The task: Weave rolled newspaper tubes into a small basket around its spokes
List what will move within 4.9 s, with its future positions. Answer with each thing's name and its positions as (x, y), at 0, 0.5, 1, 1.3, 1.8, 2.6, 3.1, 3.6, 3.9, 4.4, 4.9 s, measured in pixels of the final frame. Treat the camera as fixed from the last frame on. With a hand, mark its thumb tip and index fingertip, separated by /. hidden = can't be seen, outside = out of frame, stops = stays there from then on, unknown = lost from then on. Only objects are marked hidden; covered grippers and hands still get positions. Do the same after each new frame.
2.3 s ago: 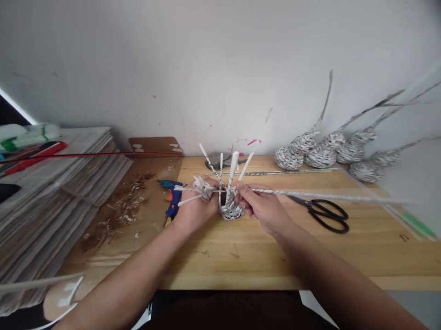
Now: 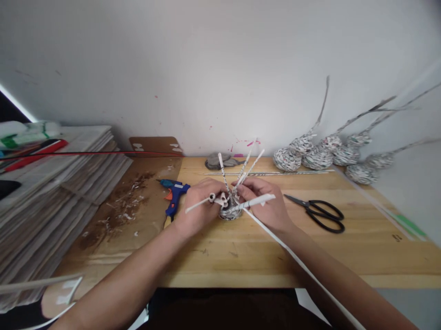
unfinished woven newspaper basket with spokes: (231, 207) (235, 215) (235, 215) (235, 213) (230, 208) (229, 205) (229, 206) (231, 208) (230, 208) (229, 205) (228, 202)
left hand: (223, 194)/(230, 197) (225, 195)/(227, 189) (229, 196)/(231, 193) (228, 194)/(227, 192) (222, 187)/(221, 188) (218, 206)/(225, 192) (221, 195)/(224, 192) (219, 195)/(221, 191) (223, 192)/(224, 185) (232, 192)/(228, 188) (226, 192)/(224, 190)

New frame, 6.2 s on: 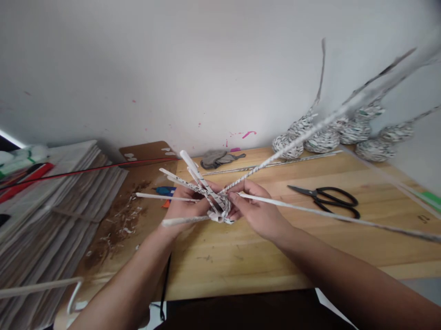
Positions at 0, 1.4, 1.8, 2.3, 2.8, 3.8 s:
unfinished woven newspaper basket with spokes: (223, 209) (229, 220) (230, 220) (231, 219) (234, 226) (238, 228)
left hand: (223, 200)/(219, 195) (225, 198)/(221, 193) (224, 197)/(221, 193) (223, 197)/(223, 197) (226, 210)/(236, 215) (229, 205)/(229, 201)
right hand: (227, 194)/(231, 195) (230, 189)/(234, 191) (237, 191)/(241, 189) (229, 192)/(232, 192) (233, 197)/(235, 198) (241, 198)/(239, 192)

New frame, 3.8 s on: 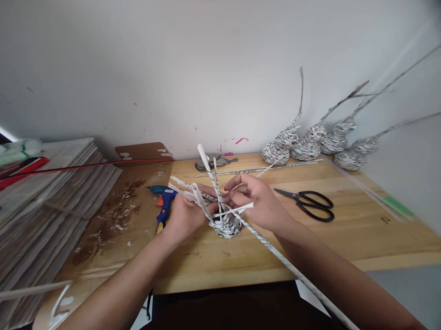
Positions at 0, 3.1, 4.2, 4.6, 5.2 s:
unfinished woven newspaper basket with spokes: (227, 223) (208, 196) (207, 201) (211, 208) (207, 214)
left hand: (220, 202)/(220, 199) (189, 186)/(189, 189) (200, 201)/(205, 199) (204, 204)/(211, 204) (198, 196)/(198, 198)

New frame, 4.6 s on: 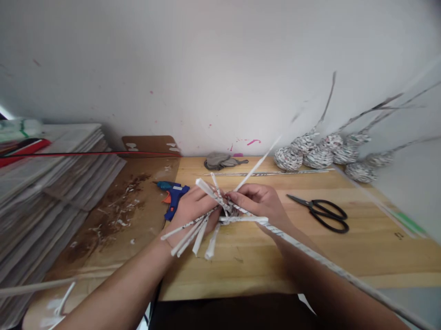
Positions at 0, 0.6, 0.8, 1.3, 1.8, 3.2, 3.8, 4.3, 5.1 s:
unfinished woven newspaper basket with spokes: (230, 211) (224, 217) (224, 217) (225, 218) (229, 221) (232, 231) (230, 227) (226, 219) (224, 224)
left hand: (221, 205)/(230, 206) (214, 196)/(215, 198) (220, 193)/(217, 190) (216, 195)/(219, 197) (221, 200)/(224, 203) (223, 204)/(231, 190) (219, 205)/(222, 207) (212, 196)/(217, 196) (212, 193)/(214, 195)
right hand: (228, 199)/(231, 203) (228, 209)/(221, 195) (229, 197)/(222, 195) (230, 198)/(223, 191) (228, 195)/(233, 196) (235, 195)/(234, 195) (245, 188)/(243, 191) (228, 206)/(222, 198) (231, 209)/(218, 202)

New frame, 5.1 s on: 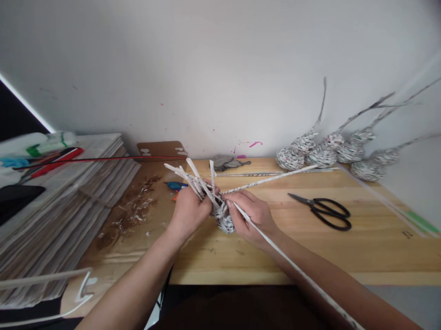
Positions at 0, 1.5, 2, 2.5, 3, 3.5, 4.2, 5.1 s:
unfinished woven newspaper basket with spokes: (225, 217) (230, 217) (229, 218) (234, 213) (233, 214) (234, 212) (233, 209) (235, 213)
left hand: (215, 190)/(217, 192) (219, 198)/(224, 199) (218, 197)/(224, 193) (224, 204)/(229, 194) (229, 203)/(235, 203) (232, 193)/(232, 187) (227, 193)/(228, 188) (232, 197)/(234, 194)
right hand: (232, 204)/(220, 198) (233, 194)/(231, 198) (230, 203)/(225, 198) (237, 191)/(232, 192) (237, 192)/(235, 197) (237, 190)/(233, 193) (238, 185)/(238, 193) (237, 192)/(238, 194)

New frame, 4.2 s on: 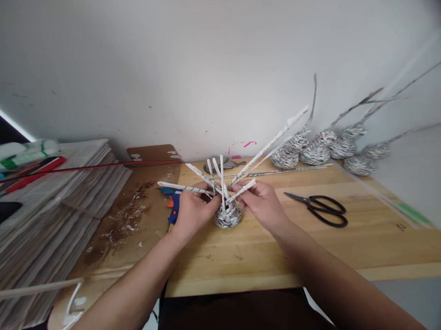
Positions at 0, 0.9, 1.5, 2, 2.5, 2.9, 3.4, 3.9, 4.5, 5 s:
unfinished woven newspaper basket with spokes: (228, 214) (230, 219) (232, 221) (232, 223) (229, 224) (229, 221) (229, 219) (224, 214) stops
left hand: (221, 197)/(223, 192) (227, 201)/(229, 197) (225, 203)/(233, 210) (226, 204)/(233, 207) (226, 203)/(225, 209) (219, 200)/(225, 204) (219, 205)/(225, 203) (214, 199)/(215, 203) (216, 198)/(218, 197) (219, 198)/(223, 198)
right hand: (233, 188)/(233, 196) (232, 197)/(233, 199) (235, 187)/(237, 188) (236, 198)/(232, 196) (231, 209)/(221, 205) (235, 191)/(240, 203) (231, 195)/(229, 198) (225, 201)/(223, 196) (228, 200)/(223, 200) (232, 201)/(225, 198)

